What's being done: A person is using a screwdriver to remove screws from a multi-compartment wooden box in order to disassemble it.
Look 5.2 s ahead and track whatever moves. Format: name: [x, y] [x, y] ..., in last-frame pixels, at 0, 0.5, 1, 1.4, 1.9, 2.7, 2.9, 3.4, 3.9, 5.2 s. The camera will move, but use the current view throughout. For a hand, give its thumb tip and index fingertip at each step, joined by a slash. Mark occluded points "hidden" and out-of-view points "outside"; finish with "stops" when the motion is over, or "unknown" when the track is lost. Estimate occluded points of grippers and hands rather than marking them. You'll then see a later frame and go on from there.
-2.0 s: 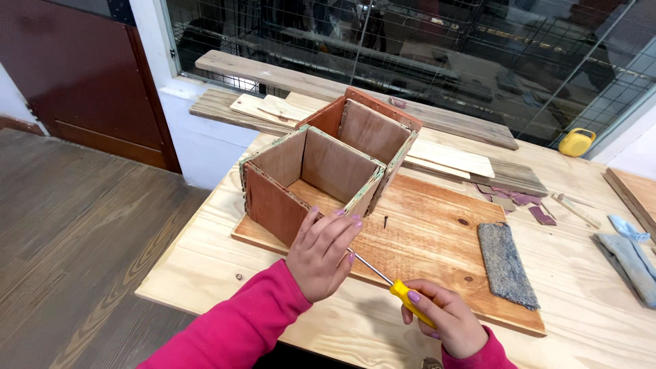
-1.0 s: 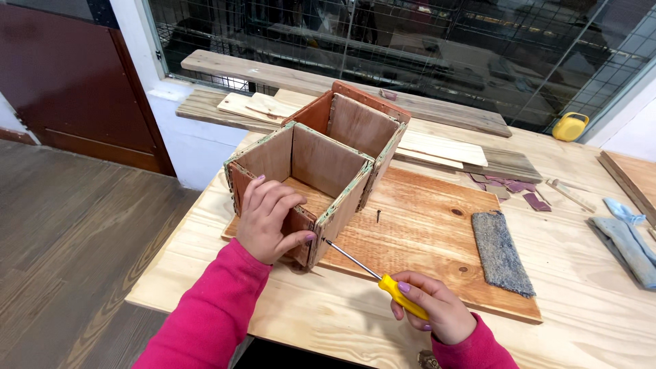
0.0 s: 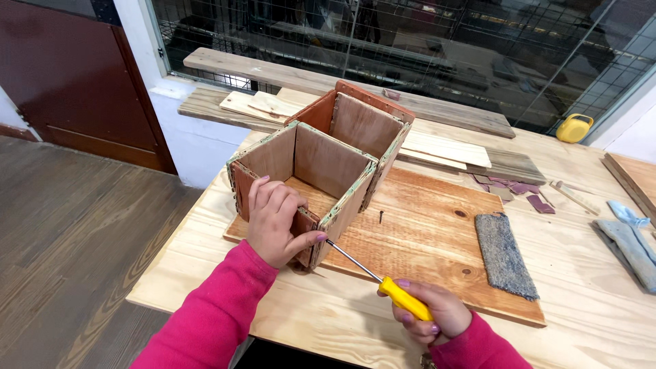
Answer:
yellow-handled screwdriver: [387, 286] [389, 284] [391, 281] [390, 279] [389, 282] [389, 281] [391, 277] [389, 279] [391, 274] [393, 272]
right hand: [402, 283]/[382, 296] [397, 285]/[388, 288] [390, 285]/[394, 274] [386, 289]/[394, 271] [395, 280]/[395, 287] [398, 280]/[387, 287] [393, 282]/[397, 287] [394, 283]/[395, 282] [389, 285]/[399, 269] [393, 275]/[398, 279]

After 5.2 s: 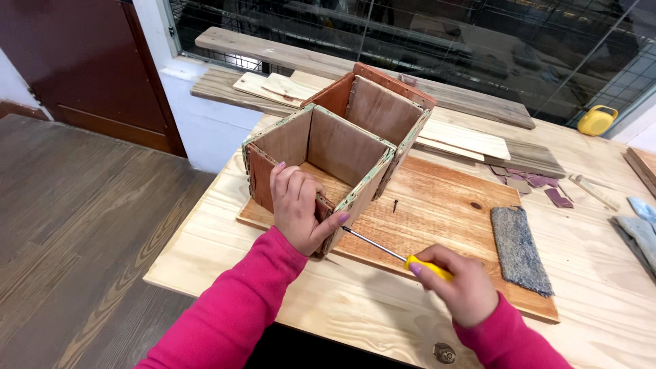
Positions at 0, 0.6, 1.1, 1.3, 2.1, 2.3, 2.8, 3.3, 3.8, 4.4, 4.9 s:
left hand: [345, 213]/[319, 196] [346, 214]/[320, 195] [346, 214]/[324, 192] [338, 229]/[323, 201] [395, 245]/[406, 255] [393, 257]/[394, 279] [406, 253]/[413, 262] [403, 255]/[411, 264] [401, 254]/[409, 264] [395, 248]/[406, 258] [389, 244]/[402, 252]
right hand: [412, 266]/[417, 270] [418, 273]/[414, 273] [416, 281]/[428, 261] [428, 279]/[427, 266] [447, 287]/[439, 282] [443, 296]/[453, 276] [458, 301]/[454, 283] [454, 293]/[438, 279] [454, 291]/[432, 280] [453, 298]/[443, 272] [459, 292]/[450, 272]

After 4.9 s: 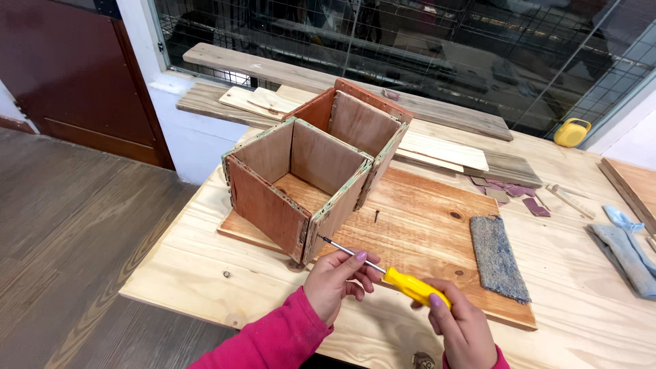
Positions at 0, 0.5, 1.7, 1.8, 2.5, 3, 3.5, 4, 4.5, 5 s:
yellow-handled screwdriver: [391, 275] [393, 275] [394, 274] [395, 274] [398, 274] [397, 278] [333, 322] [326, 298] [332, 289] [332, 287]
left hand: [364, 253]/[378, 261] [359, 251]/[375, 261] [355, 249]/[369, 257] [355, 248]/[370, 256] [352, 245]/[367, 253] [353, 246]/[368, 256] [325, 263]/[331, 284] [310, 246]/[318, 265] stops
right hand: [432, 299]/[424, 280] [428, 300]/[421, 284] [427, 296]/[420, 280] [421, 304]/[427, 277] [425, 300]/[432, 276] [426, 297]/[422, 283] [339, 246]/[330, 247] [321, 236]/[332, 245] [324, 242]/[326, 252] [337, 235]/[341, 240]

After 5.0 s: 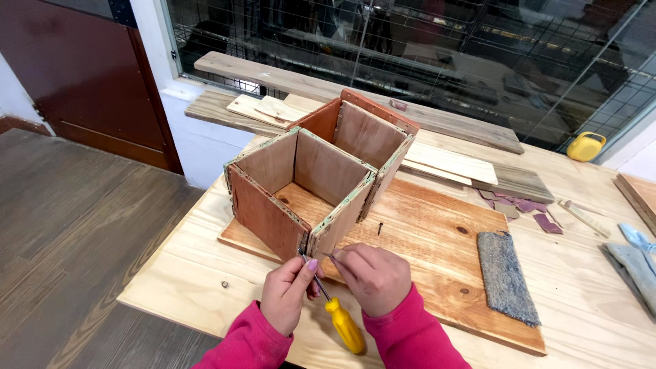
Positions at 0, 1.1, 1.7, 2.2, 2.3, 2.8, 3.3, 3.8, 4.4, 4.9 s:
yellow-handled screwdriver: [332, 305] [380, 322] [416, 323] [423, 225] [404, 220] [402, 211] [490, 229] [512, 244] [448, 259] [452, 247]
two-compartment wooden box: [322, 175] [322, 175] [329, 189] [322, 198] [323, 196] [320, 193] [321, 193] [339, 189] [369, 190] [354, 194]
small black screw: [328, 255] [396, 233] stops
left hand: [314, 261]/[322, 278] [319, 273]/[327, 271] [302, 253]/[278, 218] [311, 270]/[276, 244] [313, 274]/[278, 244] [315, 275]/[276, 243] [313, 276]/[273, 246] [363, 261]/[322, 243] [358, 179]/[347, 182] [388, 219]/[364, 220]
right hand: [338, 251]/[342, 256] [379, 347]/[370, 330] [410, 342]/[403, 335] [405, 239]/[415, 238] [385, 234]/[404, 228] [392, 221]/[402, 221] [478, 235]/[490, 238] [493, 241]/[494, 247] [431, 261]/[438, 256] [439, 242]/[436, 244]

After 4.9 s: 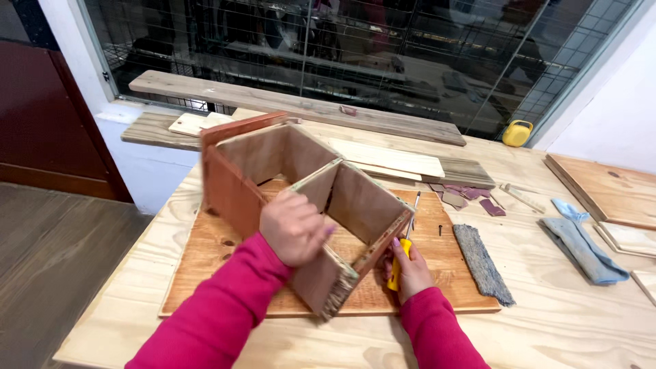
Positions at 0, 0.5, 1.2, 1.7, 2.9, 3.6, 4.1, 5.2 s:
yellow-handled screwdriver: [405, 244] [386, 207] [434, 311] [444, 303] [443, 293] [438, 294] [432, 297] [438, 295]
two-compartment wooden box: [305, 205] [275, 205] [280, 213] [279, 216] [280, 216] [288, 217] [282, 217] [280, 218]
left hand: [333, 230]/[312, 233] [383, 222]/[356, 227] [379, 235]/[366, 229] [381, 237]/[370, 229] [376, 232]/[372, 226] stops
right hand: [392, 241]/[391, 242] [385, 217]/[370, 212] [433, 321]/[443, 304] [455, 328]/[448, 307] [463, 309]/[449, 302] [440, 318]/[450, 297] [437, 310]/[420, 296] [436, 319]/[448, 290]

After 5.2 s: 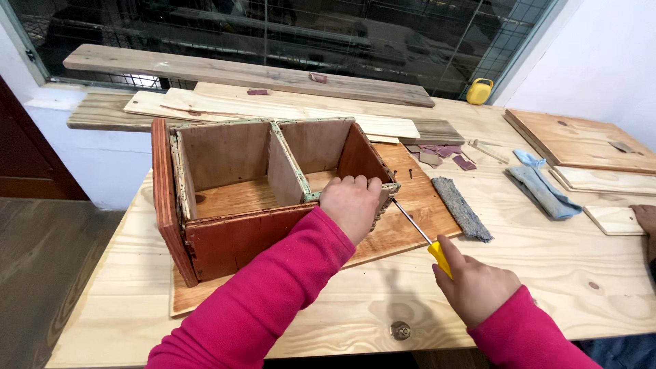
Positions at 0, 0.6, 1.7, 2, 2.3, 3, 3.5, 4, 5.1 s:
right hand: [435, 269]/[444, 242] [436, 264]/[436, 242] [452, 263]/[446, 253] [452, 253]/[428, 261] [437, 263]/[443, 258] [458, 246]/[436, 258] [443, 257]/[453, 246] [459, 248]/[434, 260] [439, 253]/[428, 263]

